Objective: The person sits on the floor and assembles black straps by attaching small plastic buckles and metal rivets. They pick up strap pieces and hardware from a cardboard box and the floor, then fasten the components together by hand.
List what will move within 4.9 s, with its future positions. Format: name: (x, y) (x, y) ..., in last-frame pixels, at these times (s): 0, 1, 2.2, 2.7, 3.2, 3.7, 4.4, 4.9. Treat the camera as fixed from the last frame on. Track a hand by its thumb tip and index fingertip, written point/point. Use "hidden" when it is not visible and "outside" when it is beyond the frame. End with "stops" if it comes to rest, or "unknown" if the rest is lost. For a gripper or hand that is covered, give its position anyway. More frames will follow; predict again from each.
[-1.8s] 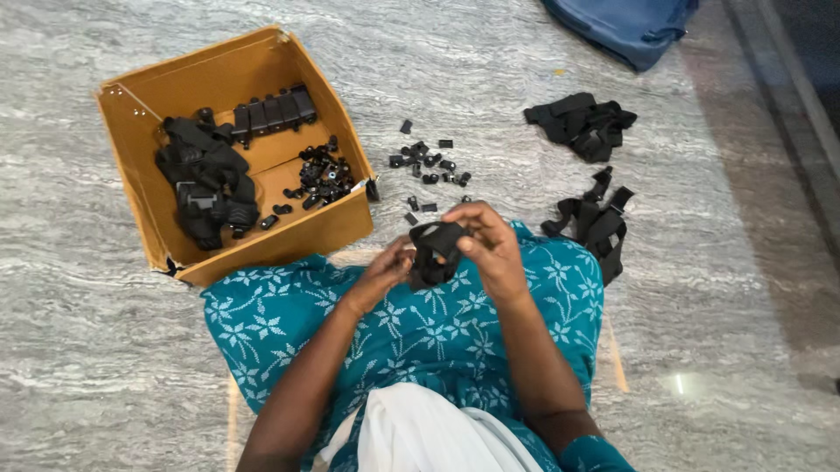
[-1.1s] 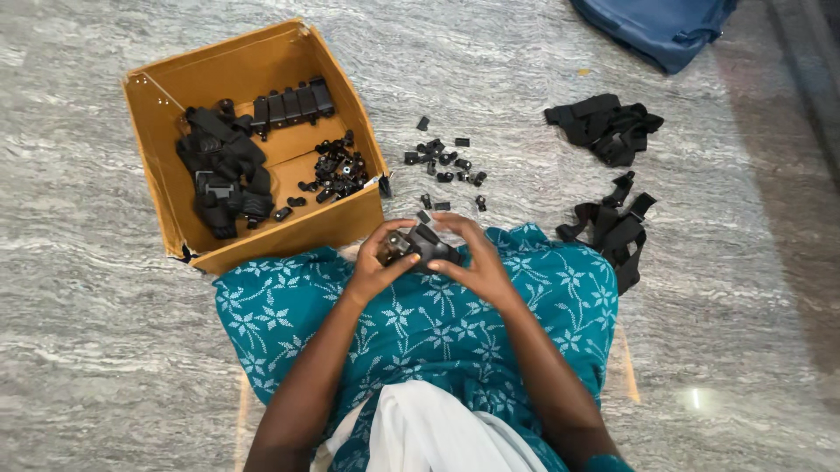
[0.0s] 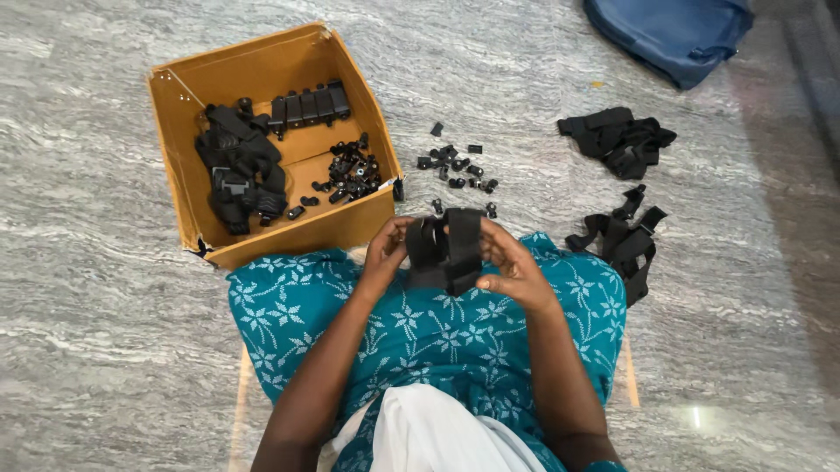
black head strap with buckles: (444, 249) (443, 232) (509, 250) (471, 256) (465, 275) (459, 264) (418, 292) (220, 168)
left hand: (412, 242)/(415, 225) (396, 234)/(382, 196) (477, 325)/(464, 258) (446, 290)/(428, 225) (446, 276)/(419, 206) (453, 267)/(422, 204) (410, 251)/(395, 200) (228, 138)/(198, 103)
right hand: (481, 287)/(473, 223) (454, 265)/(486, 222) (506, 204)/(513, 191) (485, 235)/(481, 213) (477, 243)/(477, 229) (461, 304)/(476, 285) (503, 246)/(499, 240) (485, 232)/(483, 229)

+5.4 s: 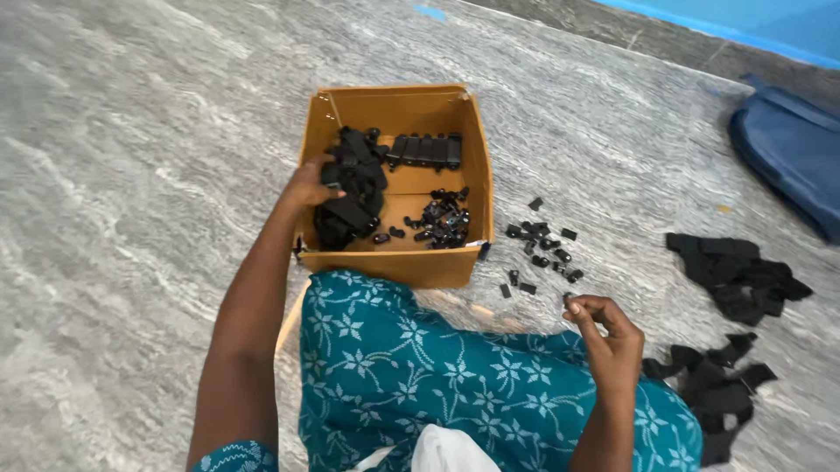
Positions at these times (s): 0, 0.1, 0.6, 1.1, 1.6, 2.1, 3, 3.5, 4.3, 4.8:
black head strap with buckles: (344, 203) (342, 199) (346, 181) (371, 181) stops
black head strap with mount: (718, 267) (718, 267) (718, 267) (718, 267) (718, 267) (718, 267) (718, 267) (718, 267) (741, 263) (757, 283)
black strap bundle with buckles: (715, 389) (715, 389) (715, 389) (715, 389) (703, 397) (708, 367) (691, 368) (693, 369) (708, 382) (708, 382)
left hand: (343, 196)/(332, 154) (337, 186)/(318, 148) (338, 176)/(321, 146) (482, 235)/(486, 207) (497, 258)/(506, 232) (490, 257)/(499, 232) (490, 263)/(501, 246) (498, 264)/(508, 246) (503, 264)/(508, 243) (512, 261)/(519, 242)
right hand: (575, 306)/(575, 302) (586, 303)/(585, 300) (729, 353)/(725, 353) (725, 360)/(731, 362) (675, 354)/(702, 355) (742, 352)/(740, 348) (714, 380)/(731, 382) (692, 388)/(710, 388) (698, 294)/(714, 279) (804, 281)/(817, 272)

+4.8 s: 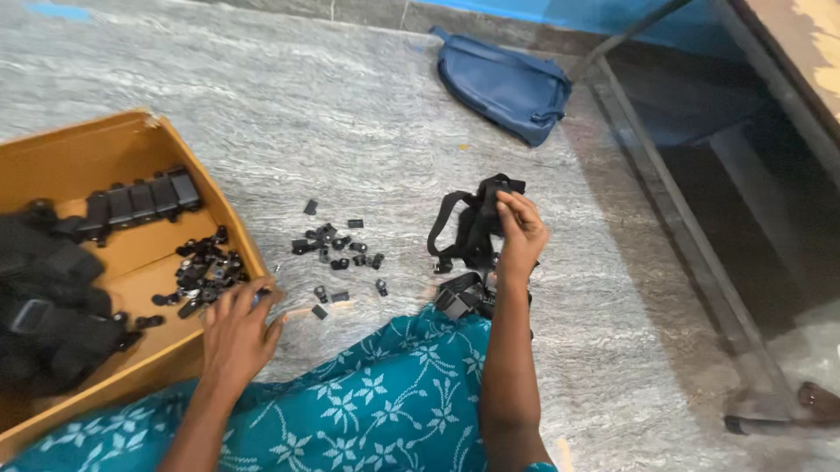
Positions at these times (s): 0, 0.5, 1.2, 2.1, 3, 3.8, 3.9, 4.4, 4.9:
black head strap with mount: (475, 226) (462, 335) (376, 378) (352, 401) (358, 441) outside outside (376, 435) (361, 440)
left hand: (282, 320)/(278, 296) (342, 354)/(338, 323) (346, 376)/(356, 349) (343, 394)/(320, 334) (303, 418)/(297, 381) (322, 430)/(319, 393) (312, 426)/(309, 388) (348, 428)/(329, 365) outside/(260, 371)
right hand: (500, 206)/(503, 196) (504, 336)/(507, 270) (425, 326)/(429, 292) (386, 389)/(388, 373) (370, 420)/(362, 351) (356, 436)/(342, 393) (352, 444)/(341, 400) (390, 381)/(392, 361) (409, 365)/(409, 329)

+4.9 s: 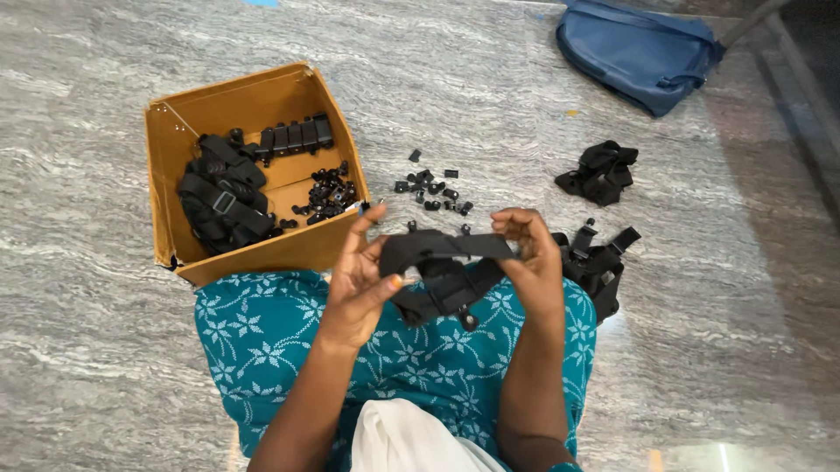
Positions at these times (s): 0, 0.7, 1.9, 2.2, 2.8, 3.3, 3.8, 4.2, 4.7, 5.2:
black head strap with mount: (444, 271) (391, 243) (400, 264) (388, 257) (410, 251) (383, 244) (398, 247) (412, 269) (453, 267) (433, 247)
left hand: (403, 284)/(381, 212) (397, 269)/(344, 197) (389, 260)/(361, 213) (374, 250)/(342, 206) (423, 278)/(353, 212) (398, 262)/(325, 215) (403, 264)/(343, 206) (399, 258)/(369, 207) (410, 280)/(411, 232) (376, 289)/(358, 207)
right hand: (493, 254)/(498, 219) (430, 294)/(429, 255) (409, 314)/(416, 251) (414, 303)/(422, 242) (447, 262)/(456, 242) (426, 305)/(438, 297) (436, 275)/(461, 232) (443, 282)/(443, 275) (501, 249)/(494, 229) (496, 240)/(514, 209)

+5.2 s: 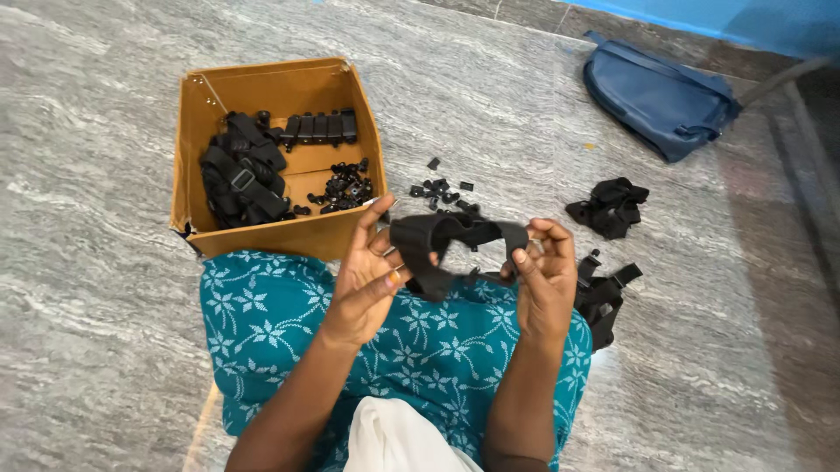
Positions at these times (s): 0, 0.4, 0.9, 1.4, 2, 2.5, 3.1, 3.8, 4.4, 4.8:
black head strap with mount: (455, 248) (430, 263) (445, 284) (447, 285) (442, 321) (450, 317) (374, 257) (411, 282) (445, 258) (449, 258)
left hand: (400, 279)/(389, 197) (408, 286)/(393, 195) (434, 286)/(422, 215) (442, 292)/(429, 222) (463, 312)/(460, 246) (465, 314)/(464, 265) (398, 257)/(393, 217) (413, 257)/(404, 219) (422, 269)/(422, 246) (408, 270)/(414, 257)
right hand: (516, 250)/(537, 223) (472, 258)/(467, 248) (457, 281)/(460, 270) (509, 251)/(494, 259) (518, 280)/(511, 302) (613, 259)/(587, 289) (527, 241)/(524, 251) (408, 297)/(426, 251) (475, 265)/(472, 225) (496, 247)/(511, 222)

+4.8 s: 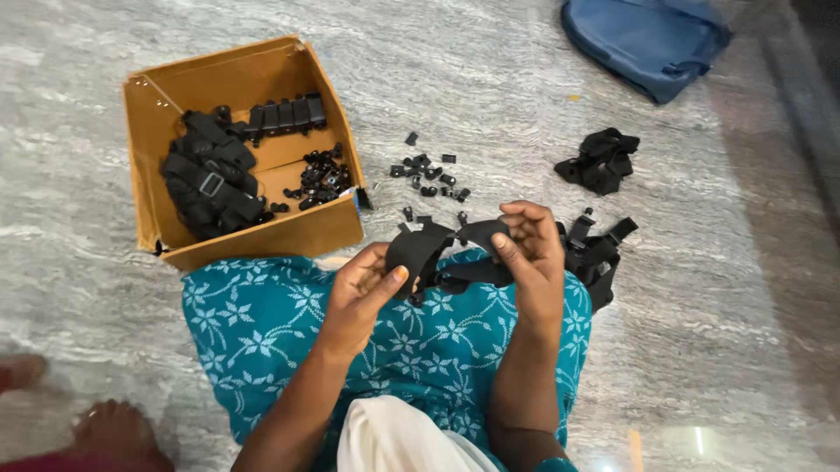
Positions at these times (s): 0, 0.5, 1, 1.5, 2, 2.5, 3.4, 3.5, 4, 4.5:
black head strap with mount: (446, 254) (411, 265) (431, 268) (432, 271) (433, 270) (432, 267) (428, 274) (426, 271) (443, 288) (436, 252)
left hand: (404, 272)/(410, 257) (395, 262)/(403, 241) (410, 281)/(407, 235) (399, 269)/(399, 239) (395, 270)/(401, 237) (411, 278)/(393, 246) (419, 298)/(384, 262) (418, 317)/(382, 265) (426, 330)/(434, 291) (418, 295)/(423, 260)
right hand: (495, 236)/(508, 208) (414, 324)/(422, 268) (447, 262)/(452, 254) (452, 260)/(458, 253) (461, 258)/(461, 247) (455, 262)/(462, 254) (436, 285)/(456, 284) (437, 283)/(458, 281) (452, 303)/(454, 290) (455, 281)/(476, 251)

